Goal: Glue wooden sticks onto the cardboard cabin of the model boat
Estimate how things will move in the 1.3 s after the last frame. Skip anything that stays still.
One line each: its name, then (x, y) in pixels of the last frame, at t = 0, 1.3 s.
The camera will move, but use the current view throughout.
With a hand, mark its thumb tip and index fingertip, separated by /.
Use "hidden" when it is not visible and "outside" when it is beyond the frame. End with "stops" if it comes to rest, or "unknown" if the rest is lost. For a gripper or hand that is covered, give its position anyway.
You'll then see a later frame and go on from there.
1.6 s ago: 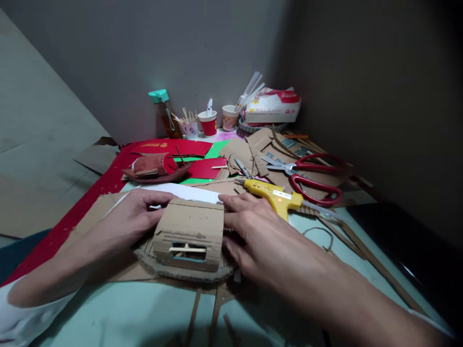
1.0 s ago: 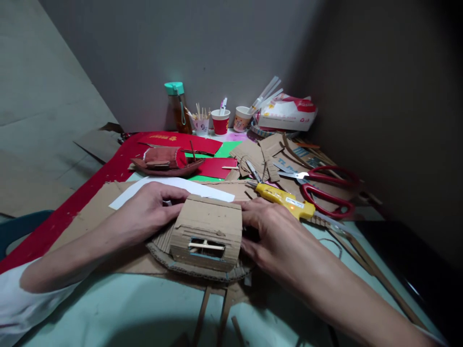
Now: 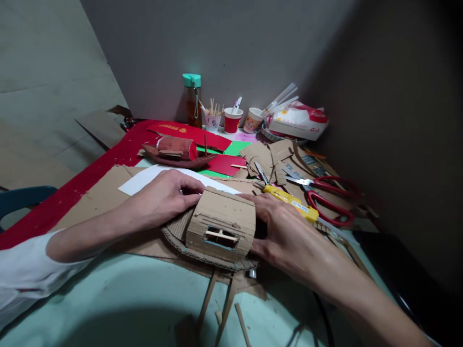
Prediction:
cardboard boat hull: (211, 251) (226, 262)
cardboard cabin with window: (223, 224) (203, 230)
left hand: (206, 197)/(215, 204) (209, 213)/(216, 209)
right hand: (241, 236)/(230, 234) (257, 221)/(251, 230)

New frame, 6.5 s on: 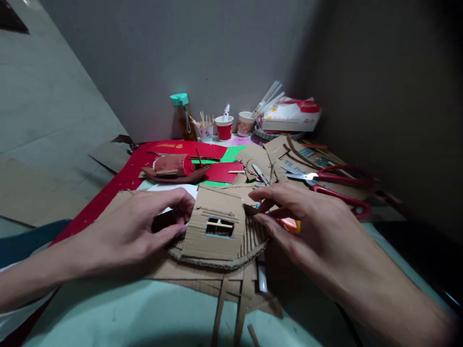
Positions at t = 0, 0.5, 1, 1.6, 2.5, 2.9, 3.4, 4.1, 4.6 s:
longer wooden stick: hidden (150, 209) (136, 233) (151, 263) (220, 271) (226, 268) (201, 235) (215, 304) (183, 269)
thin toothpick piece: hidden hidden hidden (251, 246) (227, 268) (230, 267) hidden hidden (222, 268)
right hand: (266, 210)/(246, 200) (260, 211)/(248, 198) (266, 210)/(258, 177) (232, 252)/(223, 240) (235, 272)/(231, 283) (241, 279)/(250, 317) unknown

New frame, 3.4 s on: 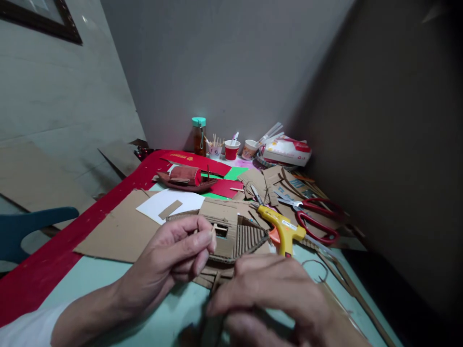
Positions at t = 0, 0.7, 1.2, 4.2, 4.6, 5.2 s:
cardboard cabin with window: (218, 227) (218, 227) (218, 227) (218, 227) (216, 225) (228, 211)
longer wooden stick: (214, 228) (215, 281) (196, 253) (156, 221) (167, 209) (174, 209)
left hand: (216, 228)/(210, 248) (216, 283)/(202, 301) (218, 255)/(210, 265) (166, 205)/(172, 219) (172, 203)/(173, 210) (174, 211)/(175, 213)
right hand: (223, 307)/(214, 334) (230, 264)/(232, 264) (223, 240)/(233, 257) (251, 210)/(247, 213) (249, 218)/(240, 220) (252, 201)/(245, 198)

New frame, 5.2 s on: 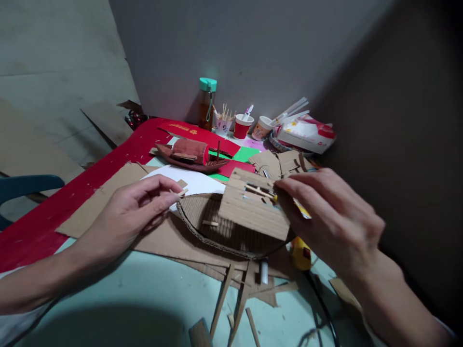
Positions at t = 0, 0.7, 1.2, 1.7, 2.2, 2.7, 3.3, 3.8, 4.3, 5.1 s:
cardboard cabin with window: (256, 202) (286, 180) (268, 210) (234, 226) (241, 217) stops
longer wooden stick: (181, 193) hidden hidden hidden hidden (199, 186) stops
short flat wooden stick: (211, 223) (211, 223) (206, 212) (200, 197) (206, 214) (217, 233) (219, 229) (253, 268) (255, 267) (258, 277)
thin toothpick piece: hidden hidden hidden hidden hidden hidden hidden hidden (266, 262) (258, 268)
left hand: (182, 195)/(181, 197) (212, 201)/(209, 207) (211, 203)/(205, 210) (199, 192)/(199, 197) (203, 203)/(205, 211) (211, 222)/(222, 234) (213, 222)/(214, 224) (246, 254)/(244, 263) (251, 254)/(246, 258) (253, 261)/(245, 267)
right hand: (281, 192)/(273, 187) (316, 172)/(302, 174) (304, 199)/(301, 193) (281, 218)/(261, 207) (290, 219)/(270, 205) (285, 209)/(262, 204) (294, 221)/(275, 213) (275, 255)/(284, 268) (269, 253)/(275, 267) (266, 266)/(262, 268)

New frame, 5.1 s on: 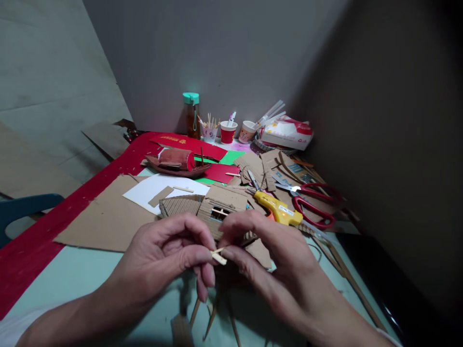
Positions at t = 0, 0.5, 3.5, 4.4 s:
yellow hot glue gun: (280, 209) (280, 209) (280, 209) (295, 213)
short flat wooden stick: (218, 258) (217, 252) (197, 228) (189, 235)
thin toothpick piece: (218, 251) (230, 233) hidden hidden
left hand: (216, 247)/(210, 252) (217, 245)/(211, 236) (187, 226)/(183, 221) (173, 225)/(177, 234)
right hand: (226, 249)/(220, 250) (223, 234)/(225, 230) (333, 295)/(332, 292) (294, 224)/(308, 221)

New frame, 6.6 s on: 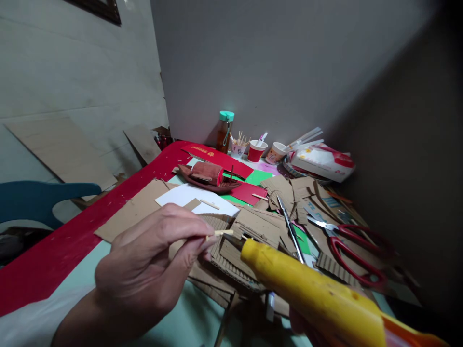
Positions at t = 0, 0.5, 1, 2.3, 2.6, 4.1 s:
yellow hot glue gun: hidden (320, 297) (331, 261) (324, 247) (320, 259) (320, 259)
short flat wooden stick: (224, 232) (224, 231) (227, 234) (240, 272) (245, 295) (265, 314)
left hand: (198, 234)/(219, 237) (200, 235)/(216, 237) (218, 228)/(215, 229) (240, 261)/(229, 260) (248, 278)/(238, 279) (260, 293)/(256, 294)

